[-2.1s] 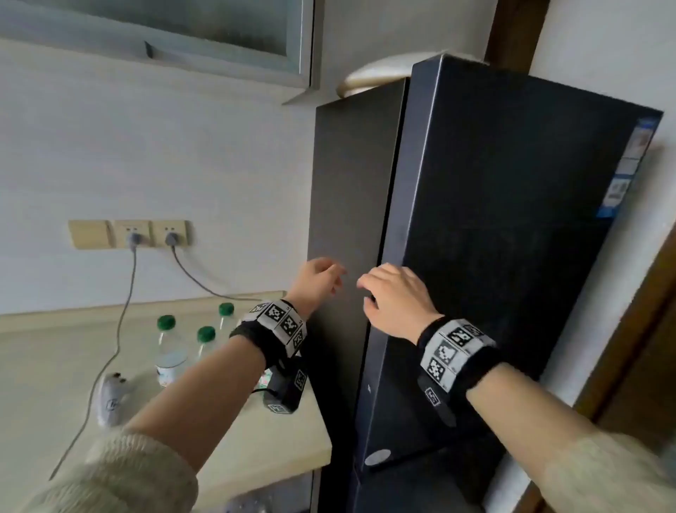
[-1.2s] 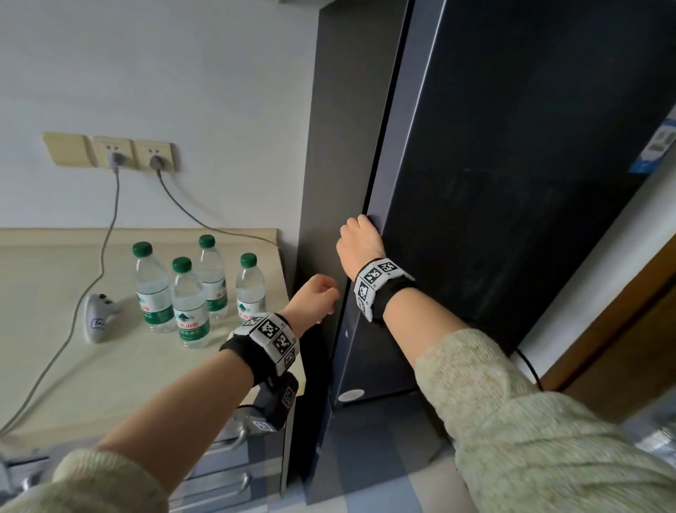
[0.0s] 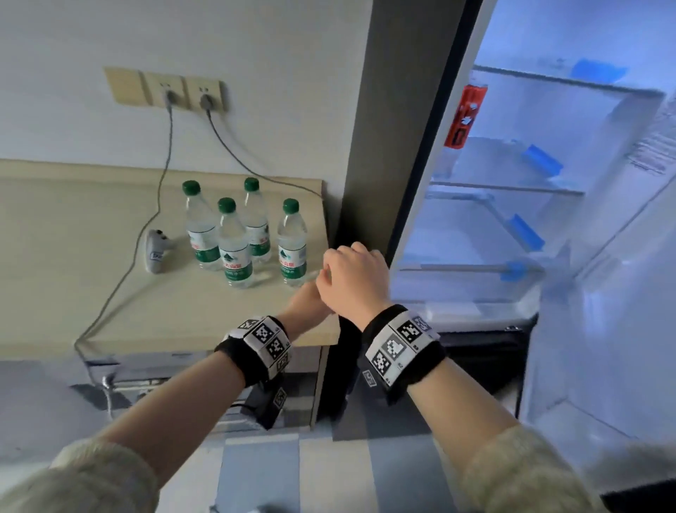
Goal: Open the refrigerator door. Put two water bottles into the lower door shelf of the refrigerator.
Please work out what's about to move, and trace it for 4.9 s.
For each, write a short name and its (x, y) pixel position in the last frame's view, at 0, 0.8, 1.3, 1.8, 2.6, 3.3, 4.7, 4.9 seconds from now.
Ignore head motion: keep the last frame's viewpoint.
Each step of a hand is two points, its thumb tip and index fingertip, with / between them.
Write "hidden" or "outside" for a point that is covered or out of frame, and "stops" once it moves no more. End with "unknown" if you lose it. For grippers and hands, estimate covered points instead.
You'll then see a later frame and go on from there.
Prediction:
green-capped water bottle: (293, 243) (295, 244) (293, 245) (355, 258) (636, 283) outside outside outside
green-capped water bottle: (235, 244) (234, 242) (229, 247) (284, 256) (534, 267) (638, 215) outside outside
left hand: (331, 298)/(339, 300) (253, 256)/(230, 240) (251, 258)/(235, 242) (308, 275)/(291, 254) (552, 313)/(528, 266) (660, 245)/(639, 215) outside outside
right hand: (323, 268)/(328, 269) (275, 261)/(299, 248) (273, 261)/(293, 249) (327, 274)/(352, 257) (571, 297)/(631, 288) outside outside outside

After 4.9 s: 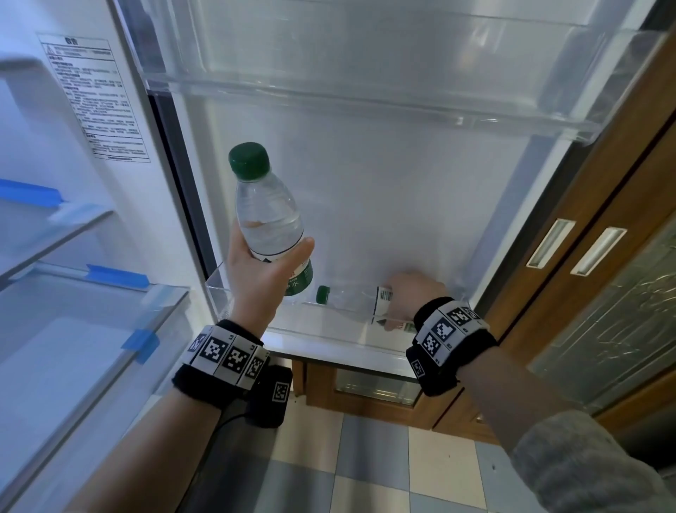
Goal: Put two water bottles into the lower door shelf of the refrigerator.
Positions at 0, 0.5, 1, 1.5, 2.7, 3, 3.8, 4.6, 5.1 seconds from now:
green-capped water bottle: (370, 303) (403, 312) stops
green-capped water bottle: (271, 222) (304, 262) (296, 273) (299, 275) (293, 304) (295, 305) (284, 311) stops
left hand: (309, 243)/(271, 213) (295, 286)/(299, 239) (298, 298)/(300, 253) (300, 298)/(294, 244) (293, 276)/(292, 284) (292, 273)/(290, 285) (290, 267)/(280, 292) (289, 312)/(289, 295) outside
right hand: (384, 324)/(391, 304) (395, 220)/(346, 248) (330, 266)/(320, 272) (334, 269)/(322, 280) (329, 297)/(332, 318) (338, 290)/(353, 316) (331, 289)/(341, 311) (331, 289)/(335, 300) outside

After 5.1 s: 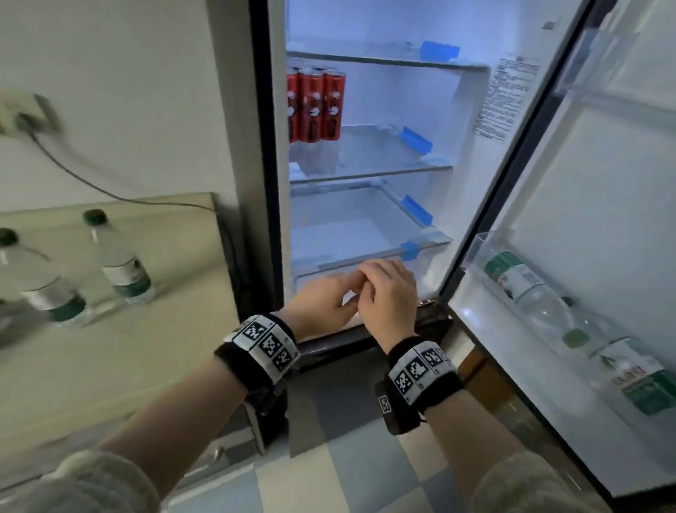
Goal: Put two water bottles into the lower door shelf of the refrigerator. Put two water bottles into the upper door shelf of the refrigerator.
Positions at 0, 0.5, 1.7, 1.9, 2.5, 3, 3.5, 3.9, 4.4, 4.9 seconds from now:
green-capped water bottle: (42, 281) (42, 281) (46, 282) (45, 289) (14, 284) (159, 211) (429, 127) (579, 14) outside outside
green-capped water bottle: (119, 259) (119, 259) (116, 257) (115, 264) (120, 256) (236, 182) (511, 91) outside outside outside
left hand: (364, 297)/(370, 291) (125, 324)/(145, 315) (74, 286)/(43, 273) (72, 290)/(44, 278) (55, 298)/(15, 275) (190, 255)/(134, 202) (453, 172)/(425, 122) (627, 48)/(584, 2) outside outside
right hand: (368, 280)/(357, 278) (146, 312)/(138, 311) (104, 281)/(118, 258) (99, 284)/(119, 263) (83, 287)/(121, 254) (191, 217)/(238, 178) (457, 137)/(503, 99) outside outside outside

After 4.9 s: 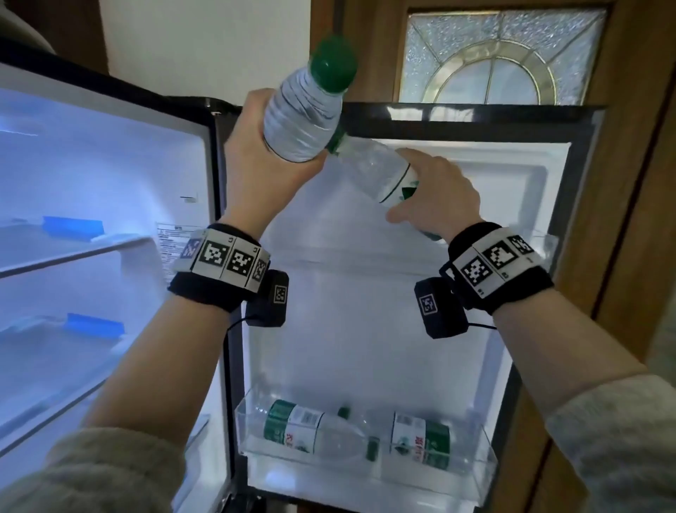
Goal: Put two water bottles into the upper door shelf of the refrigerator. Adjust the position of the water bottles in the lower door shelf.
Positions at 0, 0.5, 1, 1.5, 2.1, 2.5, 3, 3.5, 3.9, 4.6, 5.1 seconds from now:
green-capped water bottle: (301, 114) (330, 159) (322, 170) (327, 170) (331, 175) (328, 195) (333, 217) (332, 227) (322, 235) stops
green-capped water bottle: (382, 176) (403, 210) (404, 230) (411, 237) (421, 252) stops
left hand: (325, 144)/(286, 107) (348, 178)/(325, 150) (332, 197)/(311, 157) (333, 201)/(314, 160) (337, 212)/(328, 159) (333, 215)/(333, 166) (332, 178)/(341, 187) (332, 184)/(337, 202) (327, 188)/(324, 213) (321, 280)/(328, 271) (312, 390)/(318, 380)
right hand: (388, 212)/(396, 154) (401, 242)/(402, 205) (414, 251)/(413, 225) (426, 245)/(416, 232) (373, 109)/(364, 158) (387, 160)/(383, 180) (384, 199)/(376, 209) (386, 210)/(376, 215) (372, 217)/(362, 219) (343, 266)/(336, 269) (346, 396)/(343, 401)

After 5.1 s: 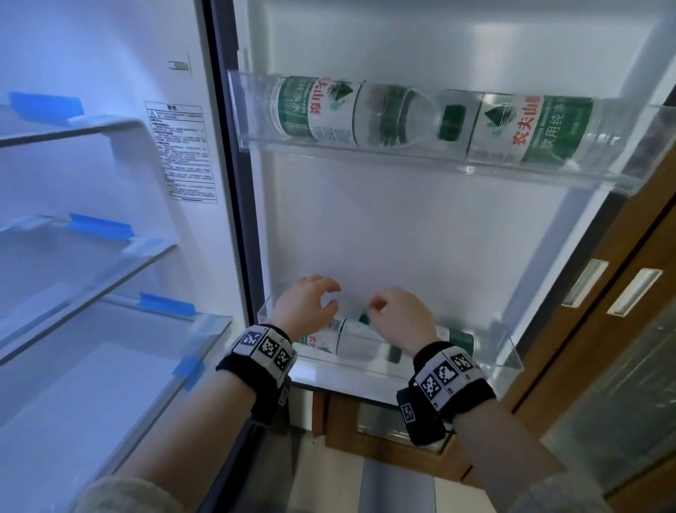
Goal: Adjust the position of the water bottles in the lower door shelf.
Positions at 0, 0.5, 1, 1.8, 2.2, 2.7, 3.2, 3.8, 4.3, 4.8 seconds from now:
green-capped water bottle: (446, 340) (446, 340) (446, 340) (446, 340) (446, 340) (446, 340) (446, 340) (446, 340) (446, 340) (428, 340)
green-capped water bottle: (340, 337) (340, 337) (342, 336) (347, 309) (335, 282) (316, 284) (313, 283) stops
left hand: (335, 298)/(341, 288) (334, 319)/(342, 313) (327, 345)/(347, 330) (332, 329)/(348, 303) (328, 304)/(343, 275) (324, 299)/(330, 277) (319, 297)/(308, 266) (317, 296)/(299, 252) (312, 275)/(287, 245) (328, 278)/(294, 245)
right hand: (370, 304)/(366, 309) (348, 322)/(378, 338) (379, 300)/(382, 321) (375, 291)/(378, 299) (348, 308)/(355, 290) (309, 313)/(315, 291) (300, 323)/(321, 297) (318, 311)/(324, 296) (386, 315)/(386, 298) (431, 360)/(432, 342)

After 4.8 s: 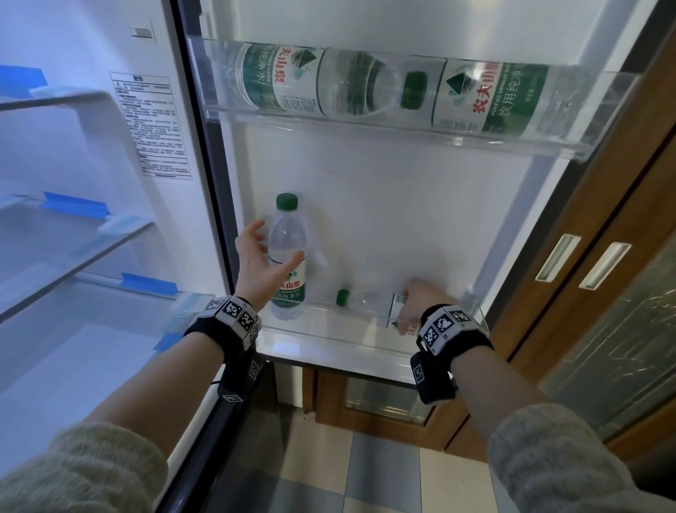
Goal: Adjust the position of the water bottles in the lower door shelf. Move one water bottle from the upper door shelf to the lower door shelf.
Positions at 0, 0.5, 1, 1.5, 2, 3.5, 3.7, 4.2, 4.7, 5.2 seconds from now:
green-capped water bottle: (396, 309) (385, 310) (356, 281) (313, 258) (321, 259) (326, 263) stops
green-capped water bottle: (321, 81) (321, 81) (321, 81) (321, 81) (321, 81) (321, 81) (315, 83) (317, 81) (311, 41) outside
left hand: (304, 253)/(270, 222) (305, 256)/(274, 231) (304, 255)/(274, 232) (302, 253)/(271, 230) (307, 256)/(276, 227) (259, 32)/(267, 31) (245, 24)/(256, 22) (248, 25)/(253, 19) (255, 27)/(237, 4) outside
right hand: (405, 332)/(407, 315) (391, 327)/(395, 308) (360, 299)/(371, 269) (311, 281)/(329, 263) (314, 286)/(326, 269) (319, 47)/(342, 55) (306, 72)/(339, 83) (287, 78)/(328, 90) (302, 53)/(342, 53) (284, 13)/outside

